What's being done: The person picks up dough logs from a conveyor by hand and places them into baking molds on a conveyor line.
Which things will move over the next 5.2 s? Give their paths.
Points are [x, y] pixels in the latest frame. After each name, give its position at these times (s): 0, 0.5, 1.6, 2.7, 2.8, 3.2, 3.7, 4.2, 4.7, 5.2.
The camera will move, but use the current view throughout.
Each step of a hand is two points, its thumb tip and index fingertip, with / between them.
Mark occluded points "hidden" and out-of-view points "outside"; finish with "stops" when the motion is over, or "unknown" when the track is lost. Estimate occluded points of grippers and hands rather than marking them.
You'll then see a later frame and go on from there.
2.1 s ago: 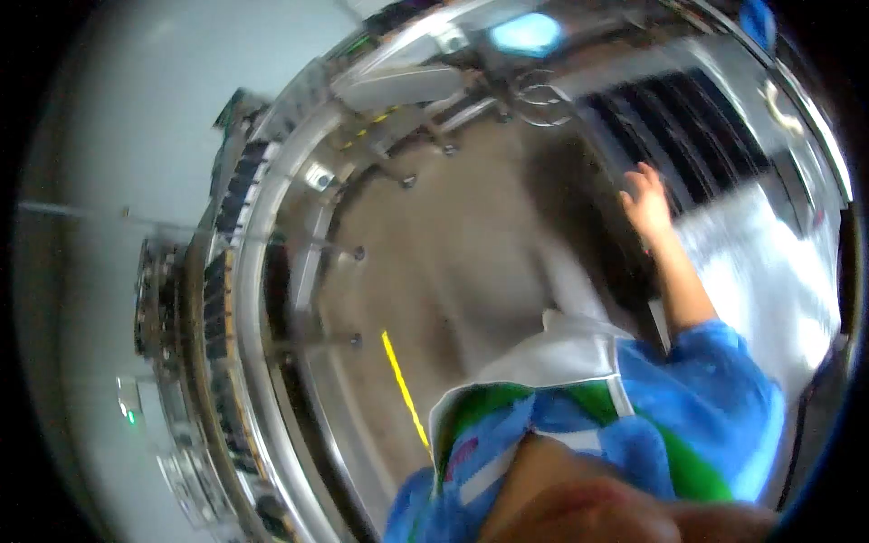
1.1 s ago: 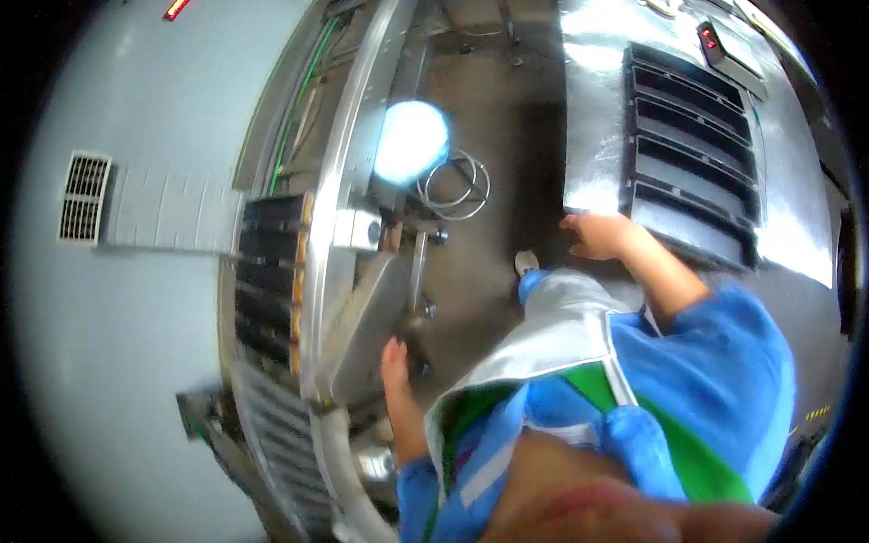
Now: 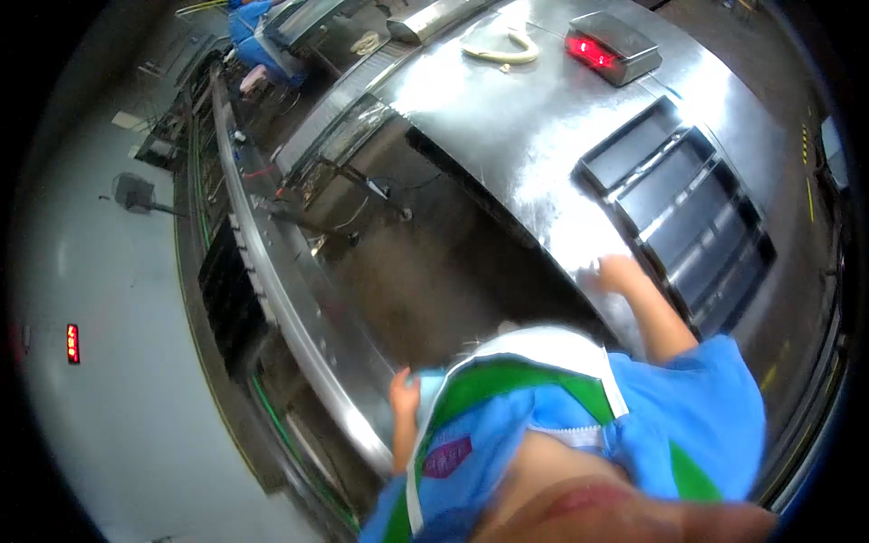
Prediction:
bent scrap of dough: [508, 56] [508, 56] [501, 65] outside outside [523, 6] stops
right hand: [591, 276]/[599, 264] [521, 110]/[522, 87] [499, 66]/[511, 58] outside [501, 3]/outside [406, 105]/[399, 101] [384, 115]/[380, 108] [355, 114]/[354, 107] [376, 104]/[375, 97] [437, 107]/[444, 98]

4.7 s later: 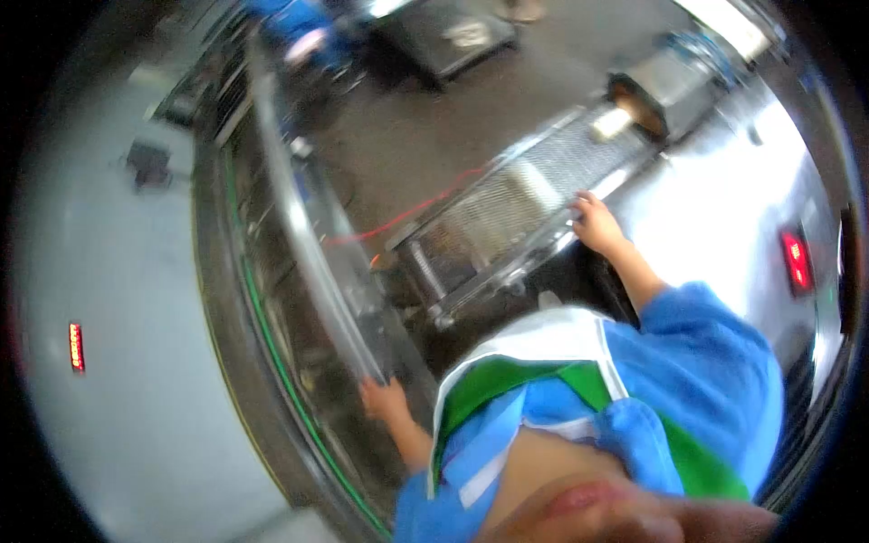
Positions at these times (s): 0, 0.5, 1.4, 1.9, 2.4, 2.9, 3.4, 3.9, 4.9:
dough log: [612, 122] [612, 122] [612, 122] [612, 122] [612, 122] [494, 207] [434, 251] [413, 290] [535, 197]
dough log: hidden hidden hidden [609, 120] [609, 120] [609, 120] [609, 120] [609, 120] [519, 185]
left hand: [395, 380]/[367, 376] [378, 359]/[352, 352] [392, 319]/[370, 309] [446, 274]/[426, 251] [463, 248]/[434, 223] [442, 257]/[426, 238] [426, 305]/[417, 293] [419, 339]/[406, 331] [495, 247]/[488, 228]
right hand: [577, 224]/[575, 205] [647, 244]/[654, 228] [651, 273]/[675, 239] [648, 264]/[675, 238] [656, 283]/[675, 240] [637, 241]/[647, 217] [508, 210]/[484, 186] [481, 254]/[470, 244] [582, 157]/[569, 154]

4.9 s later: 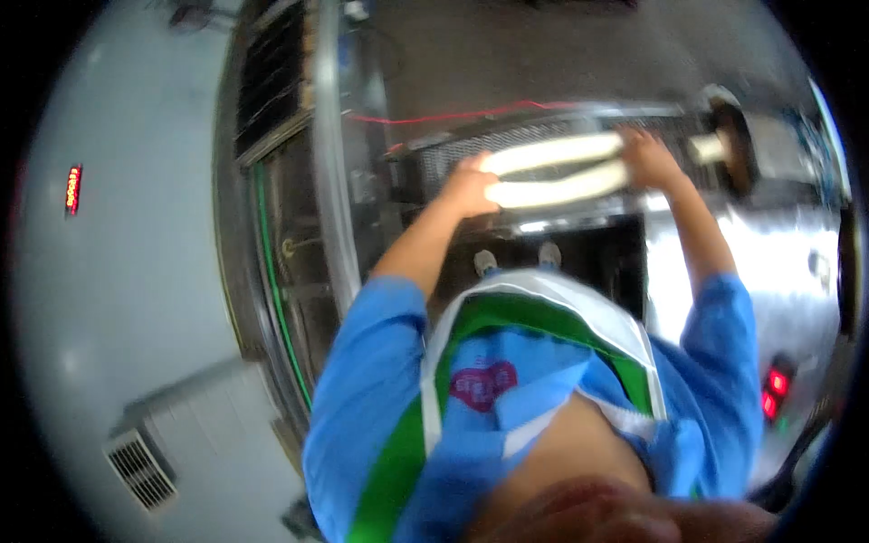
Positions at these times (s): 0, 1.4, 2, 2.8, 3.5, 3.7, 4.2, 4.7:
dough log: [557, 191] [206, 195] [226, 207] [261, 232] [268, 237] [250, 275] stops
dough log: [554, 151] [248, 226] stops
dough log: [706, 148] [706, 148] [706, 148] [250, 42] [210, 167] stops
dough log: hidden hidden hidden hidden hidden [678, 67] [645, 69] outside
black five-slot baking mold: [273, 84] [273, 84] [249, 142] [269, 161] [263, 164] [249, 169] [254, 188] [246, 198]
left hand: [494, 207]/[497, 183] [264, 197]/[258, 184] [265, 216]/[264, 208] [282, 227]/[272, 225] [282, 224]/[274, 228] [244, 216]/[237, 219] [258, 212]/[248, 221] [249, 221]/[256, 242]
right hand: [634, 169]/[623, 156] [432, 118]/[423, 97] [672, 105]/[651, 78] [298, 21]/[303, 25] [388, 66]/[384, 55] [576, 62]/[565, 37] [657, 73]/[645, 58] outside

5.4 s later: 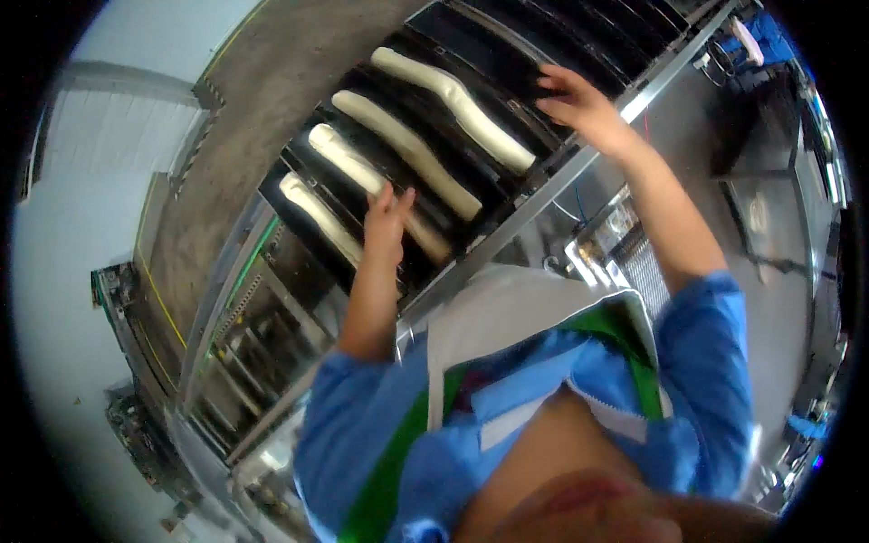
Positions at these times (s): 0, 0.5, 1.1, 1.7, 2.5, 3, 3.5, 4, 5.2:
dough log: hidden [717, 390] [709, 366] [732, 298] [490, 138] stops
dough log: hidden hidden hidden hidden hidden [721, 354] [712, 345] [701, 324] [636, 52]
black five-slot baking mold: [410, 149] [437, 136] [459, 120] [448, 108] [424, 146] [405, 200] stops
black five-slot baking mold: [584, 34] [584, 34] [584, 34] [584, 34] [584, 34] [584, 34] [584, 34] [553, 84] [520, 86]
left hand: [412, 192]/[391, 186] [421, 174]/[395, 166] [434, 142]/[413, 137] [443, 150]/[405, 144] [414, 180]/[393, 173] [526, 133]/[498, 100] [509, 141]/[472, 117] [478, 140]/[436, 131] [450, 137]/[432, 130]
right hand: [546, 105]/[546, 72] [705, 363]/[716, 348] [708, 377]/[718, 365] [743, 299]/[738, 284] [617, 125]/[623, 106] [693, 311]/[706, 306] [699, 349]/[713, 340] [701, 334]/[712, 327] [612, 113]/[619, 94]

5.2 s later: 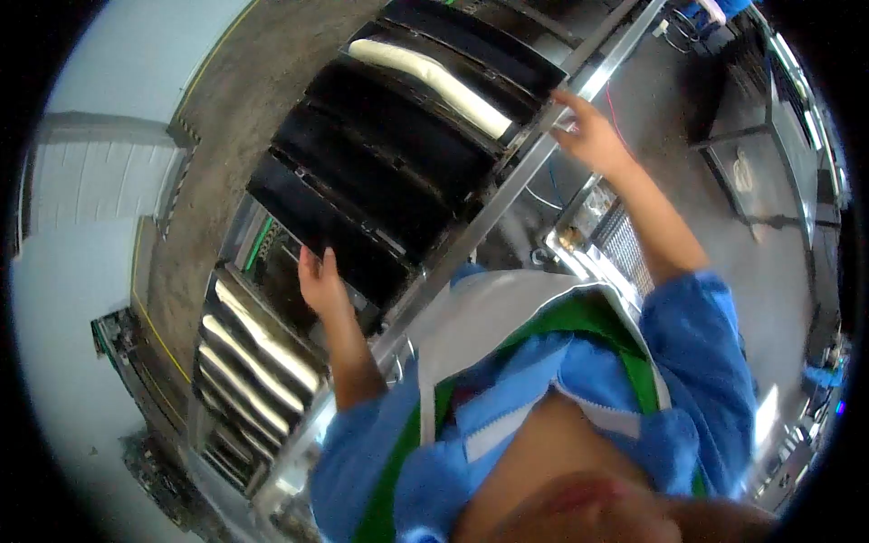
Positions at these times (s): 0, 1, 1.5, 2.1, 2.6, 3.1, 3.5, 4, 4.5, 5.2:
dough log: hidden [703, 320] [704, 290] [532, 48] [456, 107] stops
dough log: hidden hidden hidden hidden [718, 341] [718, 341] [704, 324] [697, 305] [641, 95] [473, 70]
black five-slot baking mold: [401, 143] [528, 53] [537, 43] [485, 66] [492, 45] [531, 49] [522, 41] [494, 54] [448, 74] [478, 57]
left hand: [330, 252]/[308, 245] [436, 119]/[415, 113] [455, 113]/[441, 105] [404, 123]/[402, 118] [410, 120]/[404, 116] [437, 102]/[424, 97] [436, 98]/[419, 95] [408, 131]/[392, 122] [378, 172]/[366, 155] [388, 157]/[379, 140]
right hand: [559, 133]/[563, 96] [709, 335]/[720, 324] [724, 308]/[725, 300] [557, 74]/[540, 48] [662, 208]/[669, 193] [694, 356]/[710, 345] [702, 336]/[711, 324] [708, 323]/[710, 318] [655, 131]/[637, 87] [673, 195]/[677, 186]

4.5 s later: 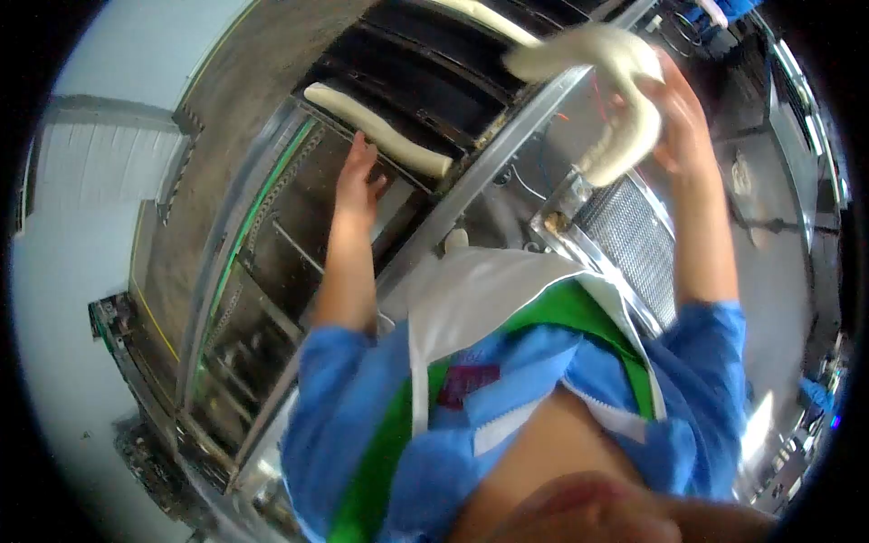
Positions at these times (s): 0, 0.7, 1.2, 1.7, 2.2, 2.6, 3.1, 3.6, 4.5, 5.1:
dough log: [627, 71] [462, 63] stops
dough log: hidden hidden [696, 313] [684, 297] [715, 255] [612, 17] [504, 31] stops
dough log: hidden hidden hidden hidden hidden hidden hidden [721, 312] [732, 250] outside
black five-slot baking mold: [441, 54] [466, 45] [504, 39] [518, 40] [533, 41] [517, 26] [526, 27] [544, 38] [530, 35] [519, 23]
left hand: [369, 149]/[358, 136] [380, 136]/[371, 124] [403, 95]/[397, 93] unknown
right hand: [641, 85]/[621, 54] [663, 181]/[666, 173] [687, 343]/[698, 339] [695, 306]/[702, 298] [724, 263]/[723, 248] [642, 22]/[630, 10] [673, 151]/[679, 140] [715, 325]/[725, 312] [737, 255]/[731, 248] outside

